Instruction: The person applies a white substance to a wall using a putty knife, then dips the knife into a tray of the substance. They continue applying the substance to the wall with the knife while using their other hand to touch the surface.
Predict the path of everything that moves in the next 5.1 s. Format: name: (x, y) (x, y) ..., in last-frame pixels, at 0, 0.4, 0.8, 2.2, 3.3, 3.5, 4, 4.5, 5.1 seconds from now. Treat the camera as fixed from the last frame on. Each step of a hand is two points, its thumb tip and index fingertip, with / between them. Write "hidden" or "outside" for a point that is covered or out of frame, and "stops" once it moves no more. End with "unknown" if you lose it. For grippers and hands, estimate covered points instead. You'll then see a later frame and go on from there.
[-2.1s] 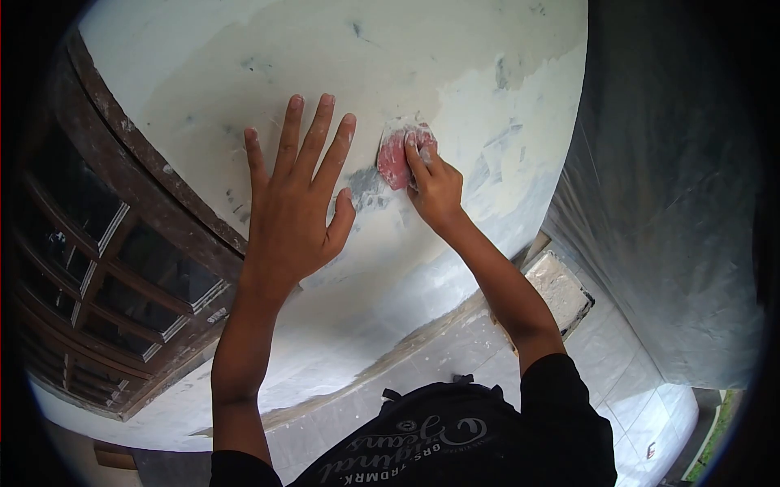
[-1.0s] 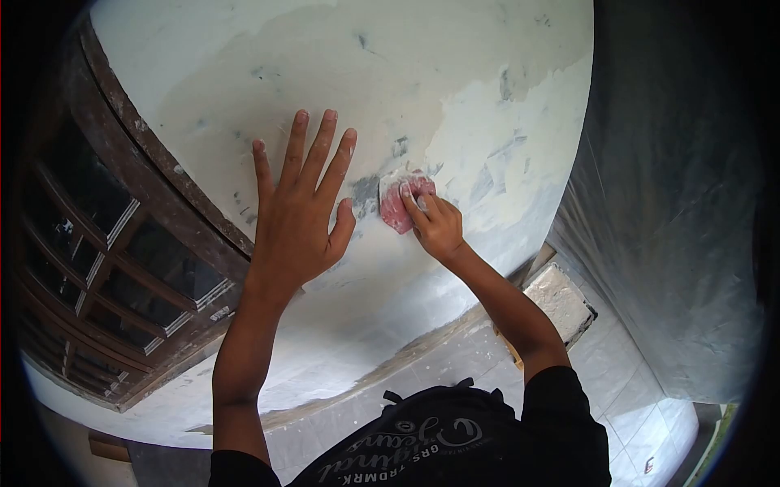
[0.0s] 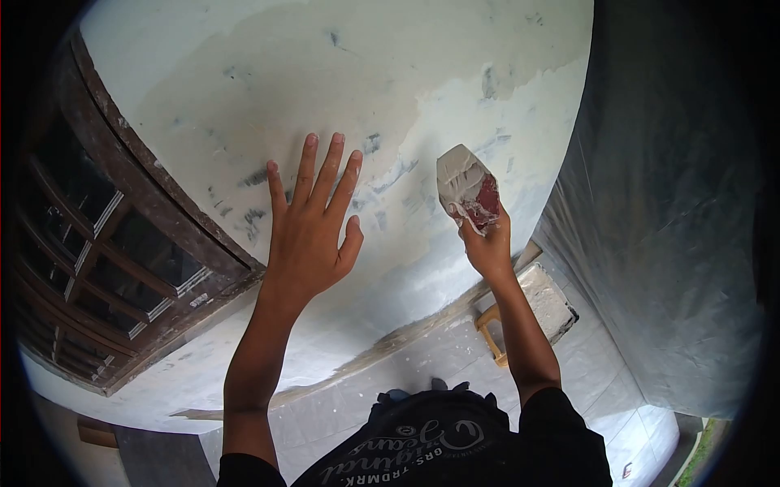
red plastic putty knife: (467, 189) (470, 197) (458, 196) (390, 224) (422, 187) (439, 163) (435, 195) (459, 134) (435, 144)
right hand: (456, 210)/(460, 195) (463, 210)/(461, 191) (459, 219)/(461, 189) (395, 250)/(386, 227) (431, 211)/(421, 186) (443, 193)/(437, 161) (443, 215)/(434, 190) (464, 152)/(460, 148) (437, 149)/(436, 153)

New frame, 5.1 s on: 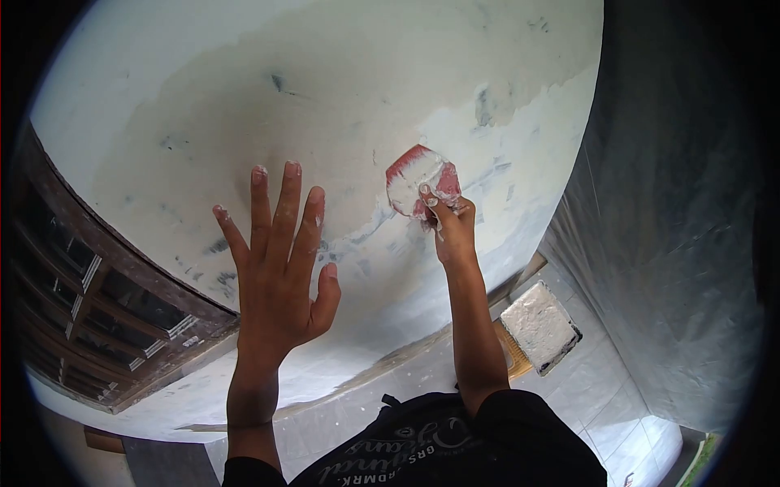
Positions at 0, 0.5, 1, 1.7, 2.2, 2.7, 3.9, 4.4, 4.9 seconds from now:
red plastic putty knife: (422, 184) (468, 217) (392, 180) (397, 185) (398, 184) (393, 180) (398, 212) (398, 197) (377, 195)
right hand: (424, 191)/(424, 194) (456, 236)/(463, 207) (403, 211)/(382, 187) (408, 216)/(391, 188) (407, 221)/(392, 190) (396, 217)/(384, 185) (399, 233)/(386, 211) (398, 221)/(388, 195) (379, 218)/(362, 192)

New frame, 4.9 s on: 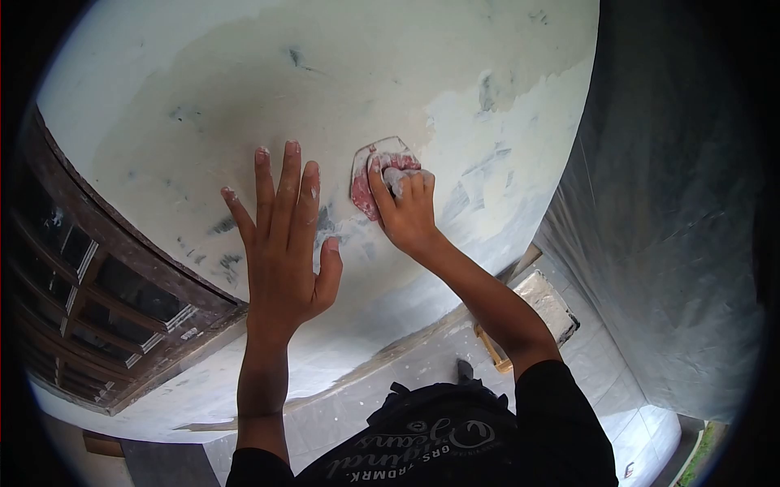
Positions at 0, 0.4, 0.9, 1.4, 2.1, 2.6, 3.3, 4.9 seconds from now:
red plastic putty knife: (384, 177) (416, 227) (422, 222) (418, 224) (409, 166) (425, 190) (396, 154) (400, 153)
left hand: (320, 236)/(313, 161) (319, 238)/(309, 161) (332, 238)/(326, 162) (346, 234)/(345, 156) (345, 237)/(342, 156) (357, 236)/(356, 158) (360, 231)/(359, 151) unknown
right hand: (385, 200)/(370, 173) (406, 245)/(403, 220) (415, 233)/(408, 209) (414, 234)/(402, 211) (406, 194)/(397, 163) (415, 216)/(412, 185) (398, 187)/(388, 154) (400, 186)/(385, 156)

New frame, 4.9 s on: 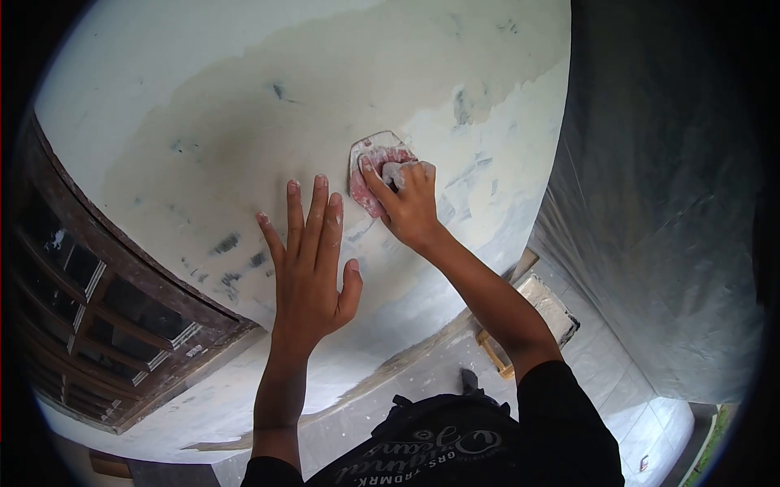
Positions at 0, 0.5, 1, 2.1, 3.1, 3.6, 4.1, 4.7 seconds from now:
red plastic putty knife: (381, 172) (374, 175) (394, 180) (407, 221) (386, 230) (419, 255) (527, 275) (582, 288)
right hand: (384, 202)/(367, 175) (379, 204)/(363, 177) (391, 209)/(378, 176) (407, 250)/(399, 211) (384, 247)/(375, 213) (420, 273)/(420, 238) (527, 289)/(533, 272) (588, 293)/(587, 286)

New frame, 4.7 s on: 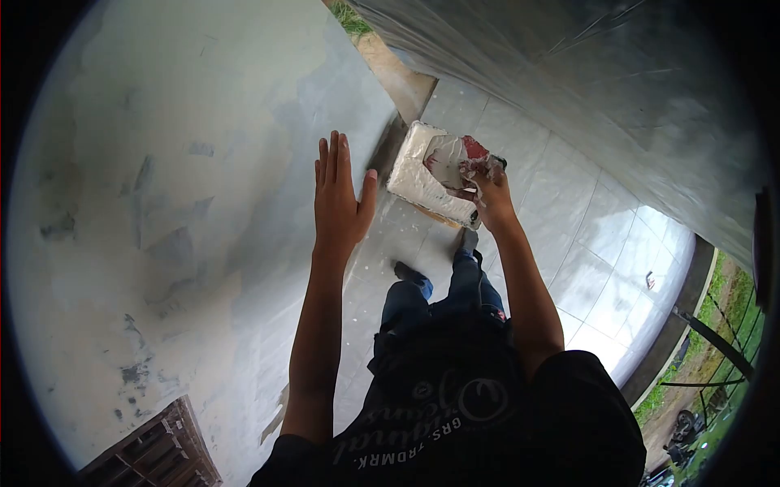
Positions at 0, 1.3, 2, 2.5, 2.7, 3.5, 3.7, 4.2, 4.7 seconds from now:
red plastic putty knife: (456, 163) (418, 157) (417, 160) (415, 157) (419, 155) (418, 141) (414, 148) (419, 162) (426, 148)
left hand: (371, 173)/(341, 138) (399, 167)/(398, 154) stops
right hand: (466, 172)/(466, 154) (419, 161)/(424, 155) (419, 163)/(425, 155) (416, 163)/(422, 153) (419, 161)/(426, 151) (419, 148)/(424, 137) (412, 152)/(419, 141) (421, 167)/(426, 160) (429, 156)/(430, 141)

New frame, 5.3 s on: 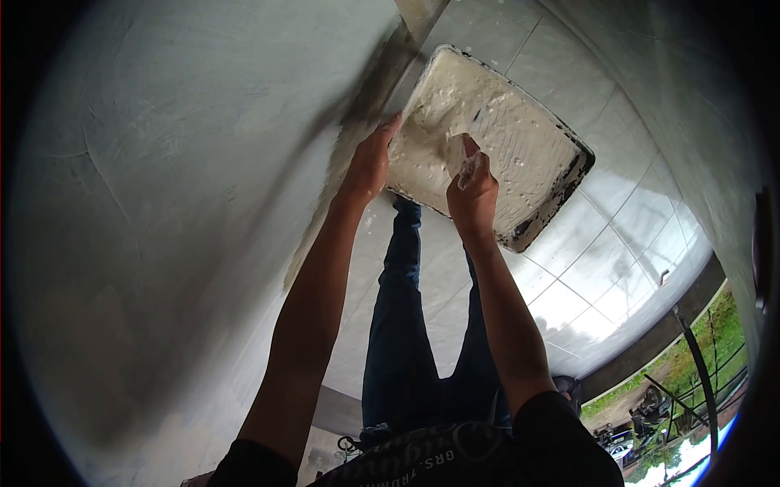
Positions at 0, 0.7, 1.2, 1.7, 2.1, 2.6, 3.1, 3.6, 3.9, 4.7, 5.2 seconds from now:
red plastic putty knife: (462, 156) (477, 132) (481, 102) (469, 136) (447, 143) (436, 138) (437, 124) (435, 124) (436, 131) (550, 358) hidden
left hand: (387, 134)/(399, 116) (386, 129)/(399, 115) (391, 125)/(398, 115) (391, 129)/(398, 115) (391, 133)/(399, 115) (386, 133)/(398, 114) (387, 139)/(399, 113) (387, 136)/(400, 113) (385, 135)/(397, 113) outside unknown
right hand: (463, 171)/(466, 143) (471, 150)/(485, 127) (479, 116)/(491, 95) (476, 149)/(485, 130) (456, 157)/(463, 142) (441, 150)/(450, 136) (443, 134)/(450, 121) (441, 134)/(447, 118) (442, 141)/(445, 122) (577, 387)/(581, 359) unknown

